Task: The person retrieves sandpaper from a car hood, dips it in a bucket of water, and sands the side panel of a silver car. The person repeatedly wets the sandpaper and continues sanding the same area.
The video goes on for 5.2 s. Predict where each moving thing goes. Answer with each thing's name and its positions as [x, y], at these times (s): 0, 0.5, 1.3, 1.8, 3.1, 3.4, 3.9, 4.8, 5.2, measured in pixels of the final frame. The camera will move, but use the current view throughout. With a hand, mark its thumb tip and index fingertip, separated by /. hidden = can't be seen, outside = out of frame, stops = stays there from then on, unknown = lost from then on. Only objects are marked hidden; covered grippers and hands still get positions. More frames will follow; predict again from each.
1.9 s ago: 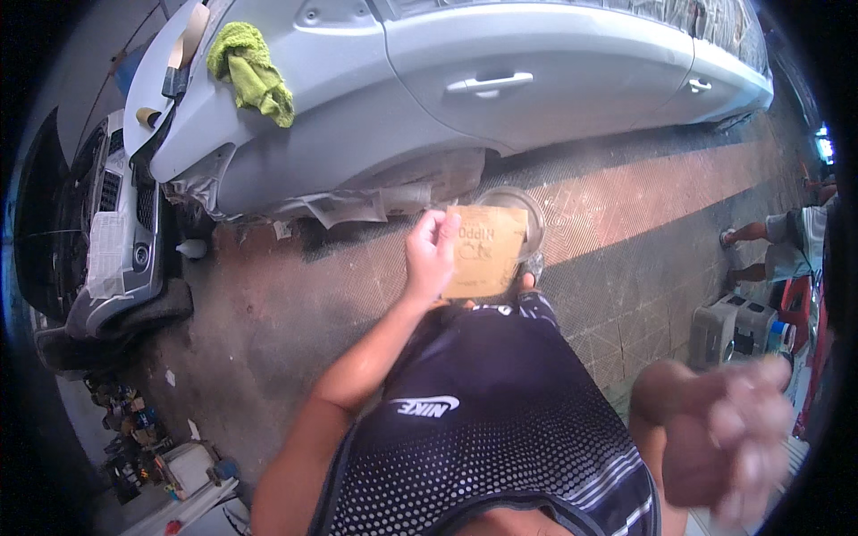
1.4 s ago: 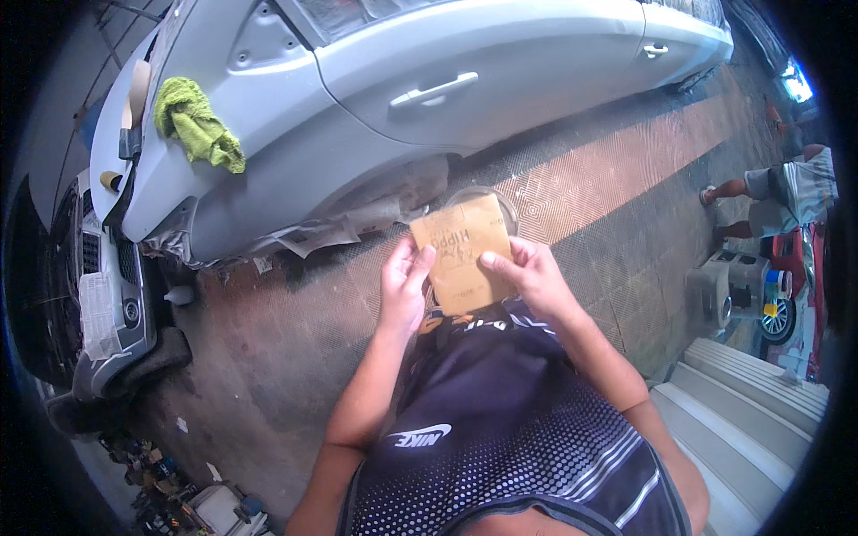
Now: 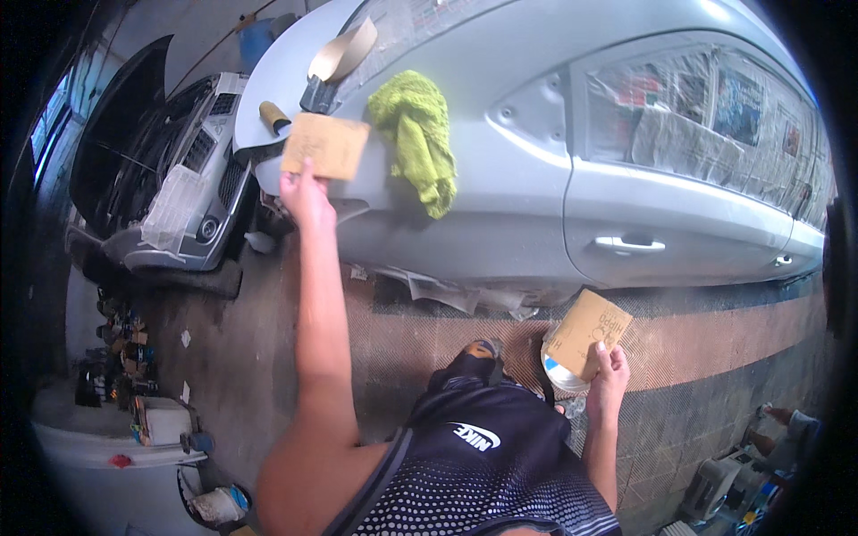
tan-backed sandpaper sheet: [326, 146] [324, 94] stops
dark grey sandpaper sheet with tan backing: [587, 334] [571, 331] [529, 338] [575, 385] [552, 376] [549, 383] [548, 382] [613, 369] [612, 414]
left hand: [312, 158]/[303, 154] [329, 117]/[295, 119] [528, 322]/[547, 311] [528, 399]/[584, 379] [552, 366]/[547, 360] [564, 353]/[553, 357] [559, 360]/[533, 361] [594, 385]/[584, 381] [593, 411]/[618, 392]
right hand: [603, 345]/[601, 337] [583, 340]/[584, 330] [564, 345]/[568, 332] [602, 396]/[609, 379] [571, 390]/[571, 379] [572, 386]/[569, 380] [577, 386]/[579, 384] [643, 374]/[638, 373] [629, 397]/[623, 403]

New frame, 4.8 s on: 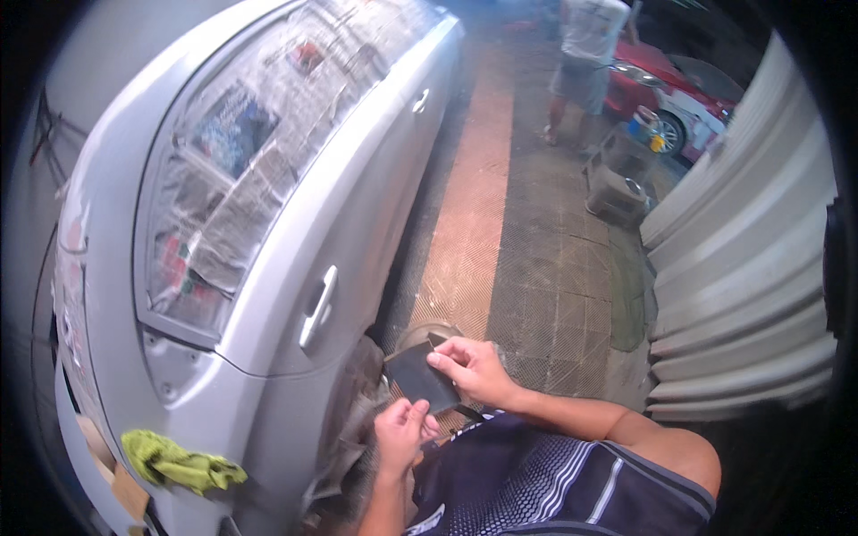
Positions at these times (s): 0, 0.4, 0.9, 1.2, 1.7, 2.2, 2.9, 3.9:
dark grey sandpaper sheet with tan backing: [421, 379] [490, 355] [427, 374] [426, 364] [400, 327] [305, 266] [348, 192] [357, 181]
clear plastic bucket: [432, 355] [432, 355] [432, 355] [432, 355] [430, 358] [430, 361] [426, 369] [424, 371]
left hand: [430, 401]/[427, 405] [481, 373]/[471, 343] [430, 379]/[426, 367] [423, 366]/[419, 368] [398, 333]/[398, 319] [321, 258]/[316, 237] [360, 199]/[352, 180] [366, 186]/[361, 167]
right hand: [435, 353]/[435, 353] [478, 335]/[483, 341] [473, 335]/[457, 361] [454, 335]/[449, 330] [417, 333]/[412, 318] [413, 330]/[414, 324] [412, 335]/[413, 332] [417, 334]/[412, 332]

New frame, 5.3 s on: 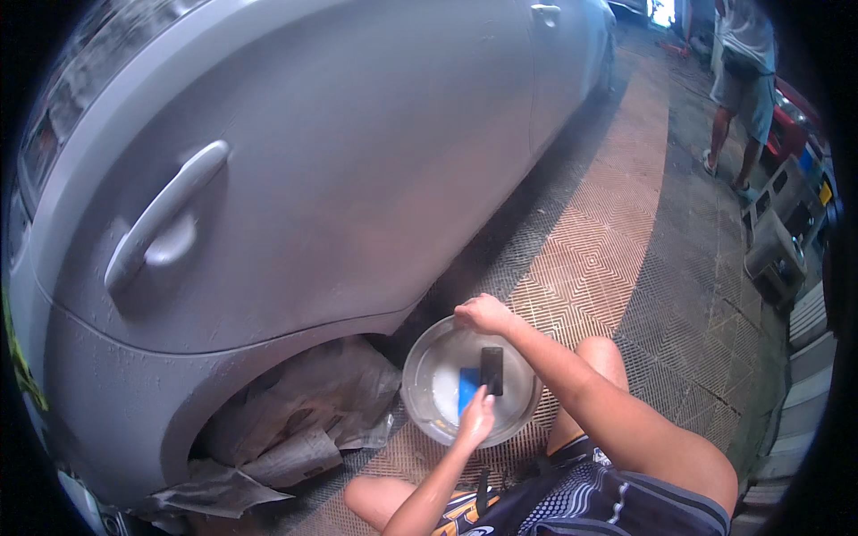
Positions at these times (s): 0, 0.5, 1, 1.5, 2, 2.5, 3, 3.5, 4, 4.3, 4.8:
dark grey sandpaper sheet with tan backing: [481, 397] [457, 380] [378, 253] [255, 112] [300, 148] [249, 118] [311, 161] [317, 149] [280, 152] [306, 171] [270, 142]
left hand: [488, 397]/[482, 385] [475, 380]/[467, 380] [383, 261]/[381, 226] [294, 122]/[258, 83] [334, 151]/[280, 120] [288, 104]/[242, 81] [336, 153]/[284, 127] [337, 142]/[290, 115] [318, 147]/[269, 120] [327, 159]/[281, 134] [308, 138]/[262, 115]

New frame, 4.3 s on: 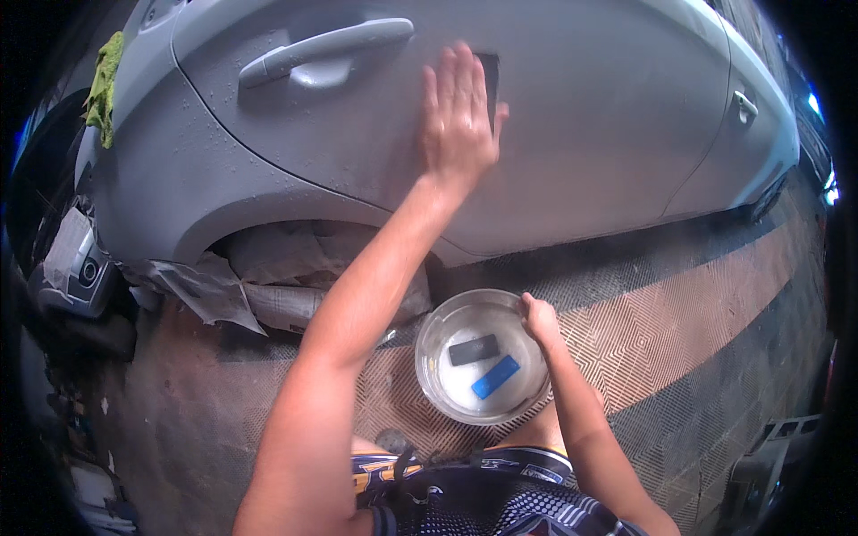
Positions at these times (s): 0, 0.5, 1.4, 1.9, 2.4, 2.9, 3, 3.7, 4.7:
dark grey sandpaper sheet with tan backing: [476, 88] [459, 48] [445, 95] [462, 60] [487, 178] [499, 268] [475, 385] [468, 149] [399, 106]
clear plastic bucket: [483, 356] [483, 357] [486, 356] [478, 368] [509, 378] [509, 378] [482, 368] stops
left hand: [499, 91]/[472, 47] [493, 64]/[463, 23] [463, 98]/[458, 56] [471, 83]/[477, 45] [469, 46]/[460, 5] [482, 292]/[502, 267] [473, 377]/[485, 373] [448, 188]/[489, 158] [406, 117]/[432, 76]
right hand: [521, 308]/[526, 306] [521, 309]/[525, 305] [526, 310]/[529, 306] [512, 318]/[511, 303] [445, 503]/[379, 525] [524, 308]/[536, 280] [506, 324]/[517, 309] [519, 322]/[527, 322] [520, 323]/[528, 323]

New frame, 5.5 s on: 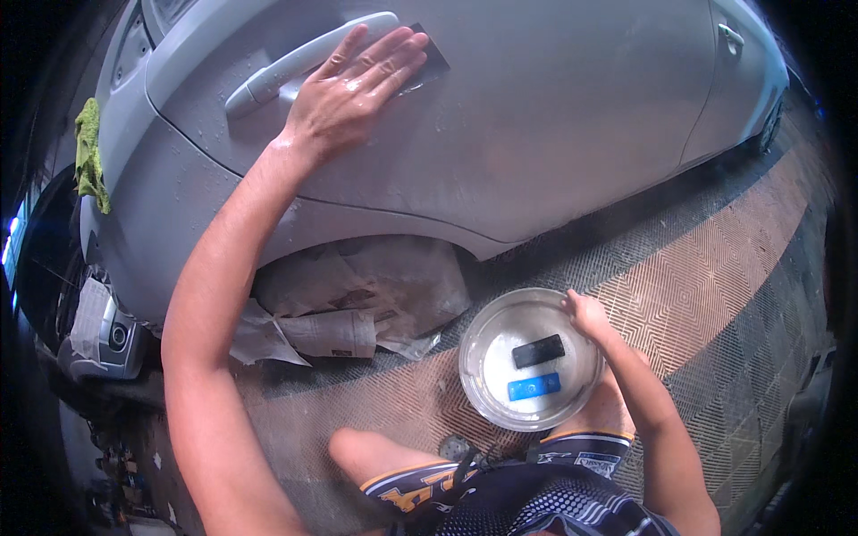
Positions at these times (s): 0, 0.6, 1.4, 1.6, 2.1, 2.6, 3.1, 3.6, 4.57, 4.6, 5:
dark grey sandpaper sheet with tan backing: [410, 63] [412, 59] [421, 55] [397, 109] [440, 97] [437, 44] [412, 70] [386, 97] [469, 29] [472, 56] [539, 216]
left hand: [393, 92]/[425, 55] [392, 111]/[420, 60] [410, 107]/[434, 59] [402, 113]/[424, 70] [436, 114]/[455, 71] [430, 82]/[445, 38] [398, 105]/[424, 62] [379, 116]/[406, 75] [471, 55]/[486, 20] [468, 67]/[486, 33] [541, 227]/[556, 196]
right hand: [565, 303]/[572, 302] [567, 306]/[574, 303] [562, 301]/[568, 298] [562, 304]/[570, 302] [560, 302]/[567, 300] [558, 301]/[566, 300] [560, 297]/[567, 296] [555, 299]/[564, 297] [548, 304]/[552, 300] [548, 304]/[551, 299] [548, 300]/[547, 291]

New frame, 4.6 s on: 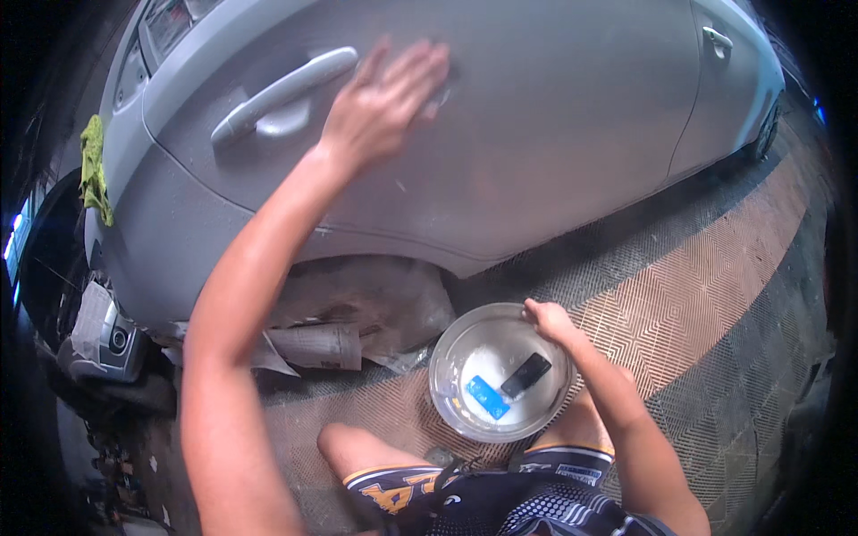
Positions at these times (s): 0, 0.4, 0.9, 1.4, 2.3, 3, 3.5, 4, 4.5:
dark grey sandpaper sheet with tan backing: [426, 78] [501, 231] [479, 360] [477, 351] [491, 357] [489, 352] [482, 351] [497, 353] [455, 306]
left hand: [423, 89]/[440, 54] [504, 242]/[517, 211] [478, 374]/[479, 360] [473, 361]/[478, 345] [489, 367]/[489, 351] [484, 366]/[486, 347] [482, 364]/[484, 346] [480, 346]/[478, 348] [465, 309]/[471, 301]
right hand: [525, 317]/[529, 312] [525, 313]/[525, 304] [512, 308]/[515, 302] [530, 320]/[535, 317] [546, 324]/[554, 324] [541, 328]/[550, 323] [540, 325]/[548, 320] [505, 356]/[511, 351] [502, 337]/[505, 328]

